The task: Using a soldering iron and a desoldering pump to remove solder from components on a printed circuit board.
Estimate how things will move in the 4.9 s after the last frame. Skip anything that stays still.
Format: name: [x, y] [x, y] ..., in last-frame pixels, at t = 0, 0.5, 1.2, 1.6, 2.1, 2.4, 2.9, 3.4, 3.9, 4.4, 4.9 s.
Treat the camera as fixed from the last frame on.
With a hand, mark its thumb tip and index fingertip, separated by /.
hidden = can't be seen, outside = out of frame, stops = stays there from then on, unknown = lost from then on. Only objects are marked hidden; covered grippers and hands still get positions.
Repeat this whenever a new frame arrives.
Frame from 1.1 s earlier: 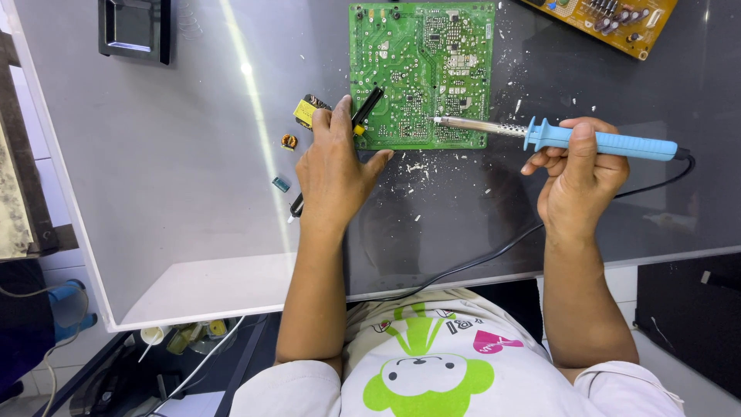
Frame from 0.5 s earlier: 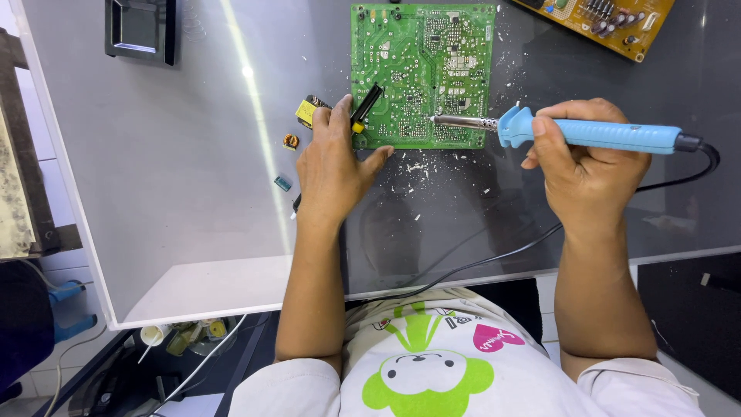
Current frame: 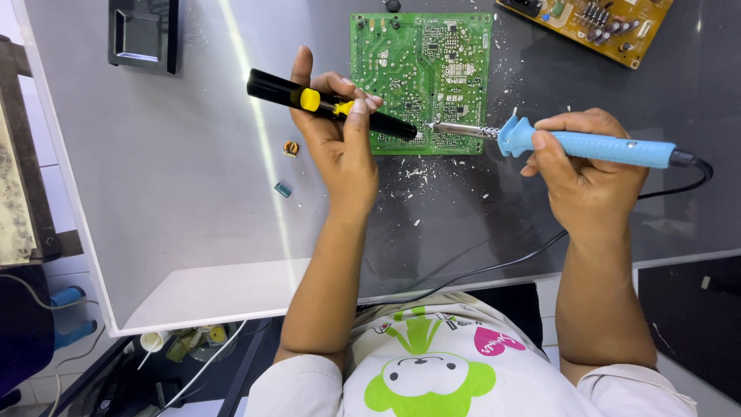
blue soldering iron: [544, 141] [549, 149] [566, 162] [562, 160] [560, 156] [563, 150] [565, 141] [565, 139] [563, 120] [564, 128] [585, 144]
black and yellow desoldering pump: [336, 108] [353, 104] [304, 167] [282, 161] [317, 136] [337, 129] [343, 132] [344, 132] [342, 130] [358, 118] [374, 114]
left hand: [357, 101]/[305, 58] [373, 96]/[325, 58] [242, 164]/[329, 182] [246, 157]/[259, 137] [285, 138]/[301, 108] [325, 128]/[326, 100] [346, 133]/[334, 102] [348, 130]/[335, 100] [359, 122]/[330, 98] [374, 106]/[343, 83] [394, 106]/[369, 77]
right hand: [540, 129]/[543, 128] [550, 143]/[551, 139] [583, 155]/[574, 153] [580, 153]/[571, 149] [579, 149]/[570, 147] [580, 143]/[570, 143] [579, 131]/[570, 132] [581, 127]/[570, 128] [562, 118]/[561, 110] [563, 127]/[564, 118] [609, 136]/[597, 132]

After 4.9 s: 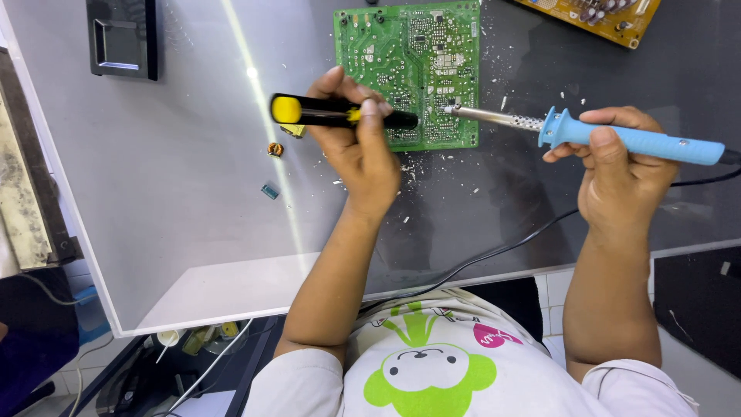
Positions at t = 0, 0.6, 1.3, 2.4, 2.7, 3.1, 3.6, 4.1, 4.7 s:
blue soldering iron: [577, 134] [558, 147] [556, 141] [555, 149] [585, 144] [565, 151] [548, 152] [553, 143] [564, 140]
black and yellow desoldering pump: [347, 115] [282, 151] [306, 127] [359, 119] [386, 119] [282, 165] [279, 153] [298, 137] [271, 110]
left hand: [368, 105]/[338, 78] [259, 140]/[250, 111] [292, 115]/[278, 95] [384, 111]/[346, 83] [410, 111]/[386, 76] [202, 162]/[298, 176] [224, 141]/[225, 114] [256, 119]/[261, 104] [285, 98]/[213, 79]
right hand: [600, 125]/[589, 121] [575, 140]/[568, 135] [574, 132]/[565, 130] [567, 145]/[558, 141] [611, 139]/[594, 133] [593, 146]/[577, 142] [581, 146]/[558, 144] [598, 136]/[564, 134] [611, 134]/[574, 132]

